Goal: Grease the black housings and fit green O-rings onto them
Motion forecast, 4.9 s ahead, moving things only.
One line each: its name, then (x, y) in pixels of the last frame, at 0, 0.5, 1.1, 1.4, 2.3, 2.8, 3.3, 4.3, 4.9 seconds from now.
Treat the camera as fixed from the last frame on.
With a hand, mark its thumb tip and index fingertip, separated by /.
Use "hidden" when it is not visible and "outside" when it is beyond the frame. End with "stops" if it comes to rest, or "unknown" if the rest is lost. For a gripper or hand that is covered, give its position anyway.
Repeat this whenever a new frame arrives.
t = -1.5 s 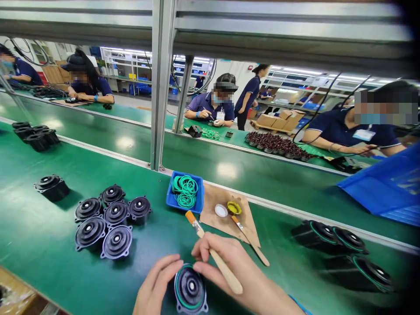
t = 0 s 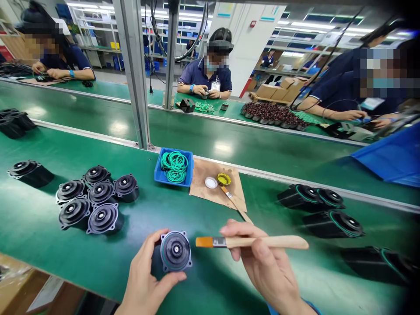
wooden-handled brush: (249, 242) (220, 249) (233, 253) (239, 260) (256, 256) (255, 268) (215, 299) (279, 249) (206, 250)
black round housing: (174, 252) (174, 252) (175, 260) (178, 267) (184, 259) (184, 259) (184, 259) (178, 255) (179, 257)
green O-ring: (175, 251) (175, 251) (177, 258) (181, 265) (191, 265) (193, 266) (193, 260) (181, 255) (184, 257)
left hand: (181, 266)/(166, 232) (186, 269)/(170, 235) (186, 278)/(172, 238) (189, 289)/(177, 243) (173, 262)/(186, 252) (172, 262)/(190, 254) (177, 264)/(188, 247) (189, 276)/(174, 236) (178, 264)/(169, 224)
right hand: (256, 239)/(225, 237) (215, 240)/(205, 261) (223, 248)/(213, 262) (226, 256)/(213, 265) (237, 250)/(232, 265) (237, 265)/(224, 273) outside (260, 247)/(240, 240) (177, 294)/(198, 261)

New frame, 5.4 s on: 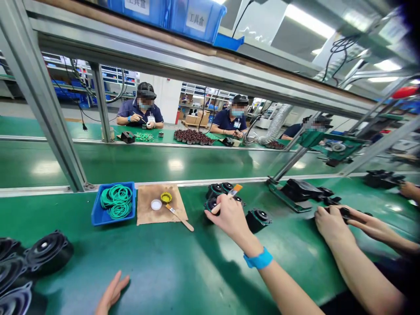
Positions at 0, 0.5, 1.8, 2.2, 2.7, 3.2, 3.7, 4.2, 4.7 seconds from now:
wooden-handled brush: (226, 199) (205, 190) (142, 253) (144, 272) (147, 273) (156, 281) (153, 278) (161, 306) (174, 254)
black round housing: (214, 210) (224, 210) stops
black round housing: (18, 305) (18, 305) (118, 304) (111, 307) (114, 305) (117, 304) (116, 305) (118, 302) (120, 302)
green O-ring: (195, 238) (225, 206) stops
green O-ring: hidden hidden (115, 296) (114, 306) (116, 300) (119, 301) (119, 302) (120, 301) (123, 301)
right hand: (210, 209)/(217, 206) (188, 198)/(192, 198) (126, 265)/(139, 264) (123, 308)/(139, 291) outside/(142, 294) (132, 313)/(145, 308) outside/(144, 306) outside (174, 258)/(151, 246)

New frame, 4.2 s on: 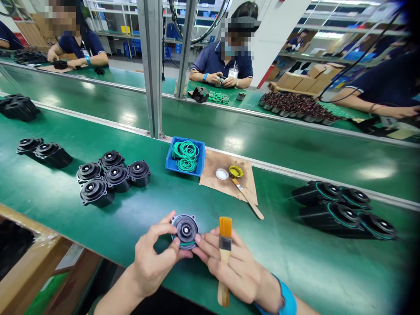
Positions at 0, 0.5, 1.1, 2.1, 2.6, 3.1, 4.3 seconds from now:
wooden-handled brush: (224, 261) (274, 237) (239, 232) (243, 241) (257, 238) (249, 251) (219, 262)
black round housing: (184, 232) (183, 232) (182, 235) (187, 244) (189, 244) (191, 245) (180, 236)
green O-ring: (185, 232) (185, 232) (184, 234) (189, 244) (191, 249) (196, 250) (183, 236)
left hand: (177, 241)/(180, 251) (188, 243)/(174, 211) (189, 248)/(176, 219) (191, 252)/(182, 224) (186, 245)/(187, 232) (180, 243)/(196, 236) (183, 246)/(176, 218)
right hand: (210, 262)/(199, 264) (273, 240)/(235, 211) (231, 224)/(220, 242) (227, 236)/(213, 244) (240, 229)/(229, 261) (225, 242)/(214, 252) (230, 282)/(218, 284)

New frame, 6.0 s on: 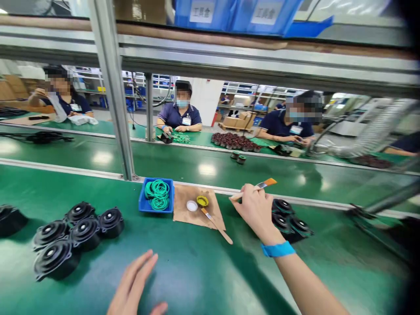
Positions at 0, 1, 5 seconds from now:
wooden-handled brush: (253, 190) (182, 215) (226, 192)
black round housing: (111, 222) (160, 285) hidden
left hand: (156, 288)/(155, 251) (157, 309)/(147, 252) unknown
right hand: (236, 196)/(238, 193) (165, 216)/(166, 223) (218, 187)/(221, 194)

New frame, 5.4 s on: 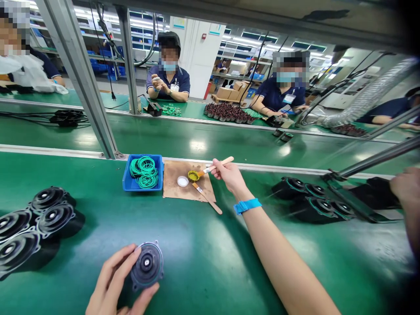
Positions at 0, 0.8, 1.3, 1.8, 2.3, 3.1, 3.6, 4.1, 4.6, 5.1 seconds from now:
wooden-handled brush: (215, 166) (187, 207) (169, 231) (169, 223) (175, 224) (168, 260) (165, 268) (161, 276) (155, 244) (273, 171)
black round housing: (147, 265) (149, 266) (149, 265) (151, 274) (149, 275) (146, 271) (145, 268) (147, 268) (150, 267) (255, 183)
black round housing: (60, 220) (60, 220) (60, 220) (60, 220) (60, 220) (60, 220) (60, 220) (60, 220) (60, 220) (68, 223)
green O-ring: (147, 264) (148, 265) (148, 264) (150, 273) (149, 278) (148, 276) (145, 266) (145, 268) (149, 270) hidden
left hand: (144, 271)/(140, 252) (158, 279)/(140, 247) (160, 281)/(141, 250) (162, 294)/(144, 253) (156, 282)/(137, 263) (147, 276)/(140, 259) (152, 281)/(133, 255) (158, 296)/(137, 251) (142, 297)/(103, 235) unknown
right hand: (211, 159)/(209, 166) (183, 196)/(187, 207) (157, 229)/(170, 238) (157, 225)/(166, 233) (157, 227)/(173, 245) (142, 268)/(151, 287) unknown

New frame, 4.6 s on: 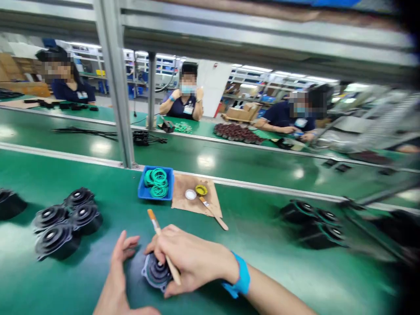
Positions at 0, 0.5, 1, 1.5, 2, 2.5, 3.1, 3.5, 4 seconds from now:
wooden-handled brush: (164, 247) (279, 192) (288, 179) (157, 169) (167, 226) (173, 244) (186, 262) (186, 262) (199, 229)
black round housing: (157, 270) (261, 202) (274, 210) hidden hidden hidden hidden hidden hidden
black round housing: (87, 218) (91, 221) (95, 223) (144, 251) (153, 265) (146, 264) (150, 264) (149, 266) (151, 271)
green O-ring: hidden hidden hidden hidden (151, 258) (150, 264) (152, 265) (151, 265) (152, 269)
right hand: outside/(158, 267) (255, 198)/(264, 194) (259, 187)/(265, 184) (150, 179)/(153, 176) (153, 238)/(163, 238) (155, 283)/(171, 260) (164, 283)/(167, 289) (169, 279)/(175, 291) (197, 224)/(186, 240)

